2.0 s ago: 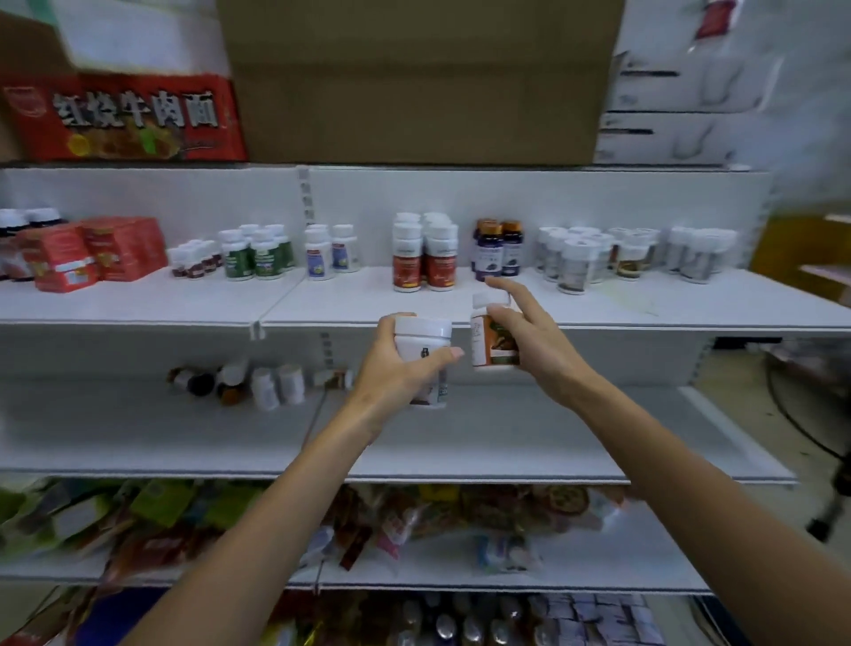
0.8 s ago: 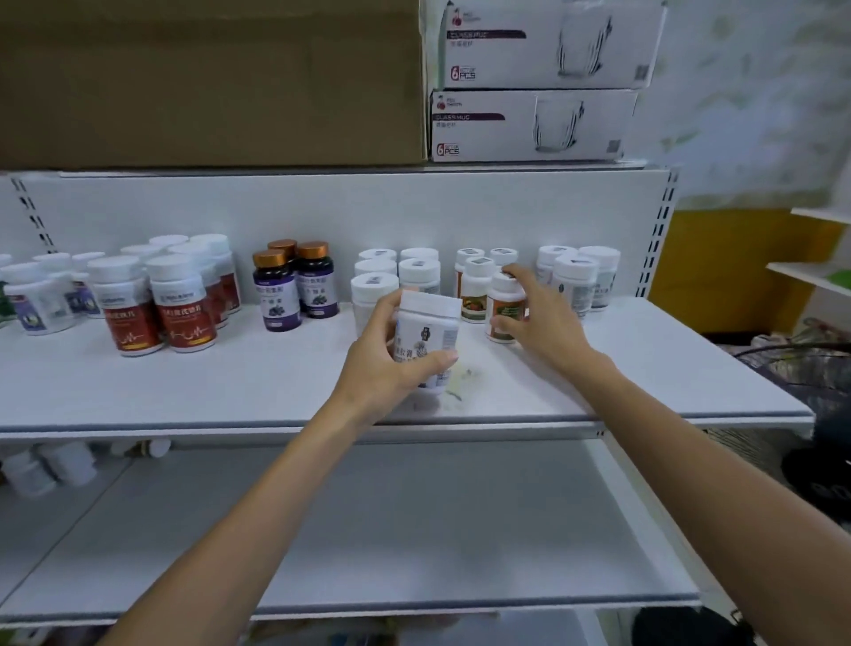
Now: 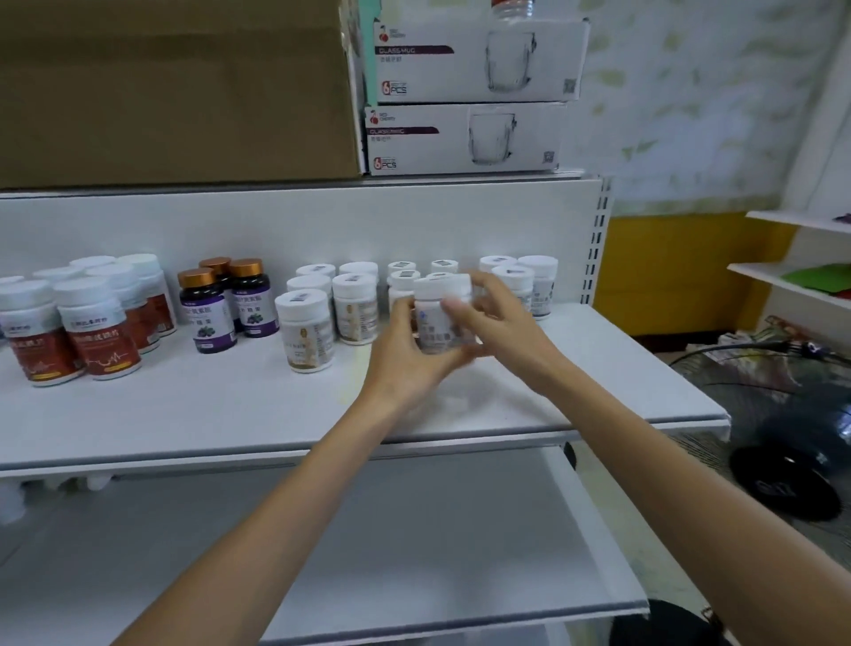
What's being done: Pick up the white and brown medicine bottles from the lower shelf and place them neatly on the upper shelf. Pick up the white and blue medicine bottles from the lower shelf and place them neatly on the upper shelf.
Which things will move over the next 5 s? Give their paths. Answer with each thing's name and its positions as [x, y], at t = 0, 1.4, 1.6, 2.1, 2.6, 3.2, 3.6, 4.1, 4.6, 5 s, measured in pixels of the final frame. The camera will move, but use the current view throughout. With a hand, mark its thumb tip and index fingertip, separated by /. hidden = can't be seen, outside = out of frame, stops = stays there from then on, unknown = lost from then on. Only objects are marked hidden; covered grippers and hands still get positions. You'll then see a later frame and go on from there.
wide white medicine jar: [443, 312] [547, 304] [547, 304] hidden hidden hidden hidden hidden hidden hidden
left hand: [481, 344]/[439, 299] [501, 380]/[502, 351] [408, 434]/[416, 408] outside outside outside outside outside outside outside
right hand: [437, 302]/[445, 281] [547, 333]/[569, 293] [457, 348]/[478, 310] outside outside outside outside outside outside outside

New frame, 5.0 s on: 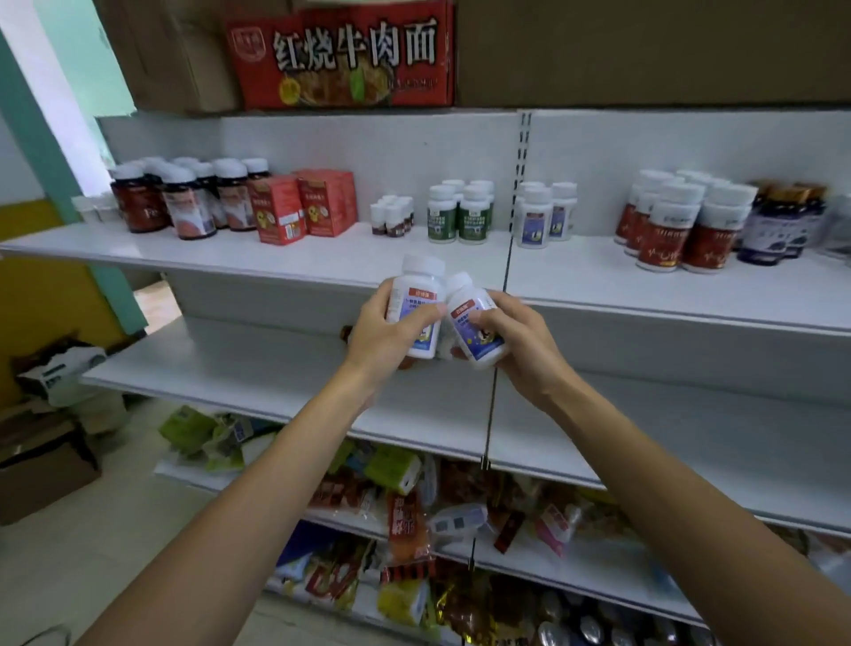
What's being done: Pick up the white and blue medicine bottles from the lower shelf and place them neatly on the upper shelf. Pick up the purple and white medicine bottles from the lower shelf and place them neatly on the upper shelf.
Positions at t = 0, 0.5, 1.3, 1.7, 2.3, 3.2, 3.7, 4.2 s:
white bottle with blue label: [418, 308] [498, 242] [513, 239] [545, 229] [531, 235] [531, 225] stops
white bottle with blue label: [475, 321] [564, 236] [563, 224] [570, 217] stops
left hand: [447, 304]/[429, 291] [517, 239]/[507, 223] [526, 239]/[507, 225] [565, 248]/[537, 228] [506, 270]/[503, 268] [394, 339]/[406, 335] [365, 395]/[371, 380] [406, 353]/[396, 353]
right hand: [468, 321]/[457, 302] [547, 234]/[581, 189] [557, 234]/[571, 192] [529, 232]/[538, 195] [521, 249]/[528, 201] [444, 253]/[457, 231] [409, 375]/[421, 362] [402, 326]/[421, 329]

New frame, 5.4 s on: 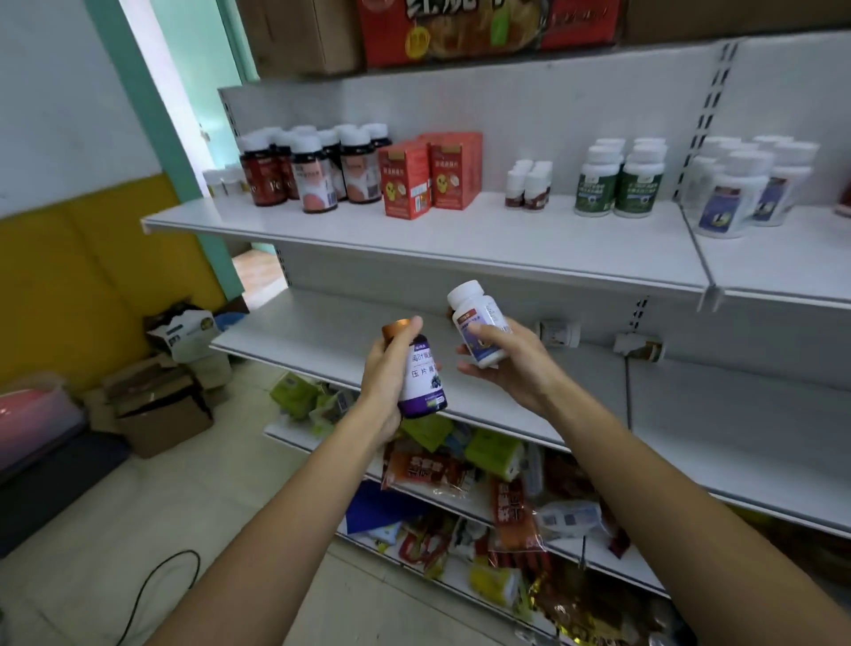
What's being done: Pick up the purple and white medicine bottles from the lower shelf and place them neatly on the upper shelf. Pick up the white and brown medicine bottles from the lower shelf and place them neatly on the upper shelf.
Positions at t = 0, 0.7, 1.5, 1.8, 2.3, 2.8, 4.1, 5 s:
white bottle with blue label: [479, 324] [775, 242] [805, 207] [780, 201] stops
purple bottle with copper cap: [416, 369] [631, 283] [732, 247] [747, 249] outside outside outside outside
left hand: [427, 320]/[422, 336] [657, 246]/[656, 248] [806, 227]/[773, 225] [820, 233]/[801, 217] outside outside outside [707, 468]/[712, 445]
right hand: [461, 331]/[464, 327] [793, 245]/[784, 172] [800, 219]/[818, 156] [797, 207]/[820, 131] outside outside outside [802, 451]/[809, 409]

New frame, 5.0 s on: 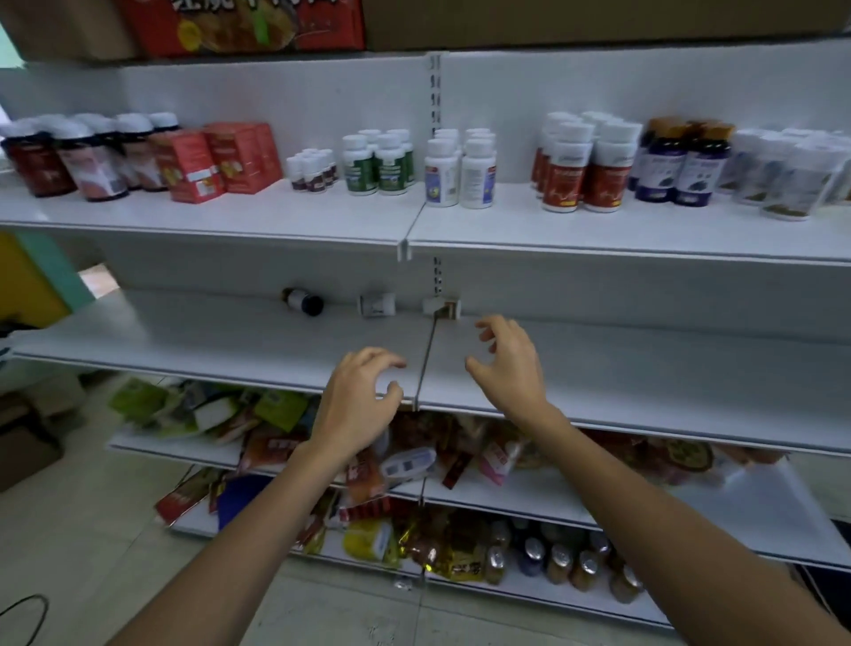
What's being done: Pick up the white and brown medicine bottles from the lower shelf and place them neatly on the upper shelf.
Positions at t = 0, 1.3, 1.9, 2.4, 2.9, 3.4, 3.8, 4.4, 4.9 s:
wide white medicine jar: [378, 305] [381, 307] [362, 329] [425, 309] [751, 260] outside outside outside outside
white bottle with brown label: [443, 308] [441, 308] [414, 325] [495, 312] outside outside outside outside outside
left hand: [394, 374]/[404, 358] [383, 315]/[379, 294] [374, 322]/[369, 320] [452, 312]/[436, 296] [812, 258]/[779, 240] outside outside outside outside
right hand: [469, 354]/[476, 324] [439, 311]/[445, 300] [400, 325]/[413, 292] [483, 306]/[487, 266] outside outside outside outside outside

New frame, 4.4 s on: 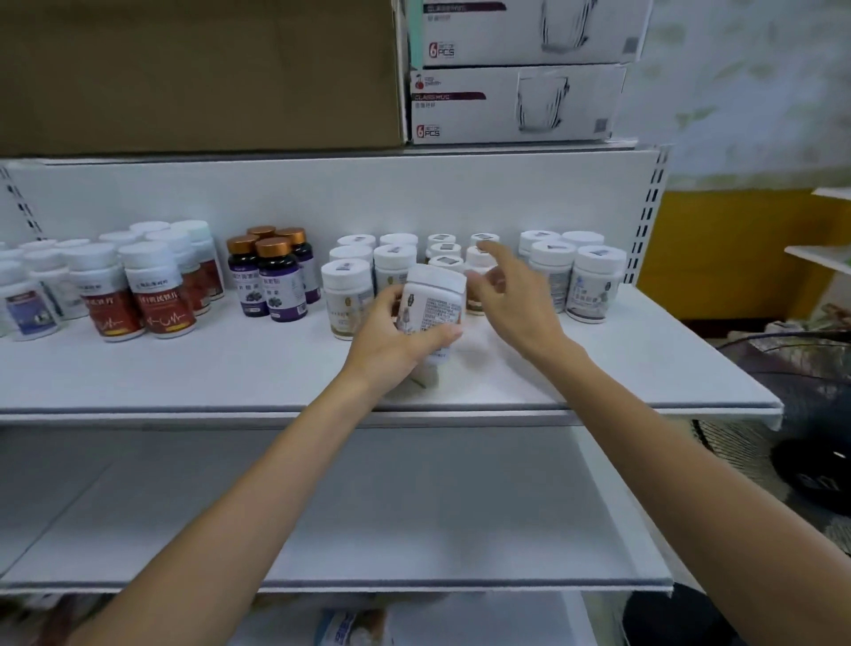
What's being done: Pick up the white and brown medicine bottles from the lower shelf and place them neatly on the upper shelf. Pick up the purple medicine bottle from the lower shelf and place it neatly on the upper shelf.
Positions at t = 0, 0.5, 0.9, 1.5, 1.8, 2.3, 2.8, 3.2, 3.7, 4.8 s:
wide white medicine jar: [431, 310] [611, 321] [604, 305] [584, 293] stops
left hand: [460, 326]/[427, 288] [640, 372]/[593, 301] [614, 367]/[586, 342] [418, 367]/[425, 347] [18, 507]/[54, 471] outside outside outside outside outside
right hand: [466, 268]/[472, 243] [587, 315]/[592, 275] [591, 309]/[610, 255] [500, 301]/[539, 239] [168, 400]/[188, 321] outside outside outside outside outside

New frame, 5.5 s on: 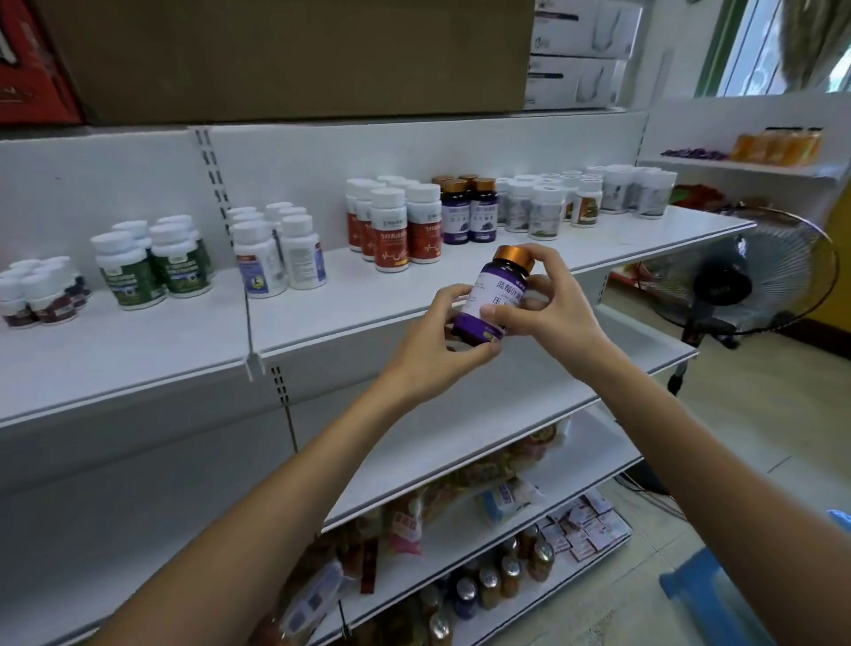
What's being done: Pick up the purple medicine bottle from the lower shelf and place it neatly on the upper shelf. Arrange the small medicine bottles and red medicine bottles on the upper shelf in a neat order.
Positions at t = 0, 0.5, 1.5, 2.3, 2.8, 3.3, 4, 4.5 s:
purple bottle with copper cap: [493, 296] [518, 218] [494, 212] hidden hidden hidden hidden hidden
left hand: [500, 342]/[476, 286] [490, 274]/[491, 270] [317, 313]/[323, 297] unknown
right hand: [481, 311]/[511, 251] [501, 230]/[522, 183] [342, 250]/[323, 193] unknown

